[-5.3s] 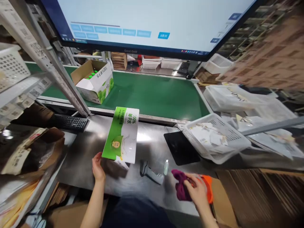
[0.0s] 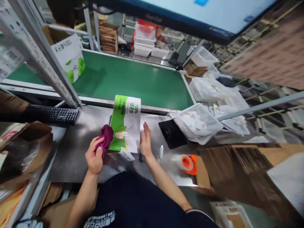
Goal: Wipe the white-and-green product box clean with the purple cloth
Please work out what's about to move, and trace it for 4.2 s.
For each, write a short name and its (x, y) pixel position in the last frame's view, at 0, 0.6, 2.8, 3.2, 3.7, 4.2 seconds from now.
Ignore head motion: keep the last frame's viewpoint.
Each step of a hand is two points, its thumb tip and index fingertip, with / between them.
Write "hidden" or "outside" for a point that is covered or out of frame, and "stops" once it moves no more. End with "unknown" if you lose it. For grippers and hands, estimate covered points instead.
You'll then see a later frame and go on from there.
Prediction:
white-and-green product box: (126, 125) (134, 133) (129, 133) (129, 129) stops
purple cloth: (105, 137) (185, 178) (188, 177) stops
gray barcode scanner: (142, 157) (142, 157) hidden hidden (134, 163) (141, 161)
white shipping label: (126, 154) (125, 154) (120, 155) (122, 150) (119, 153) (116, 158)
left hand: (103, 147)/(106, 140) (125, 165)/(121, 157) (112, 130)/(111, 126) (104, 136)/(98, 131) (114, 157)/(102, 150) (113, 169)/(106, 161)
right hand: (142, 138)/(145, 125) (171, 174)/(177, 166) (160, 152)/(157, 145) (174, 134)/(175, 129) (145, 173)/(145, 159) (151, 179)/(147, 169)

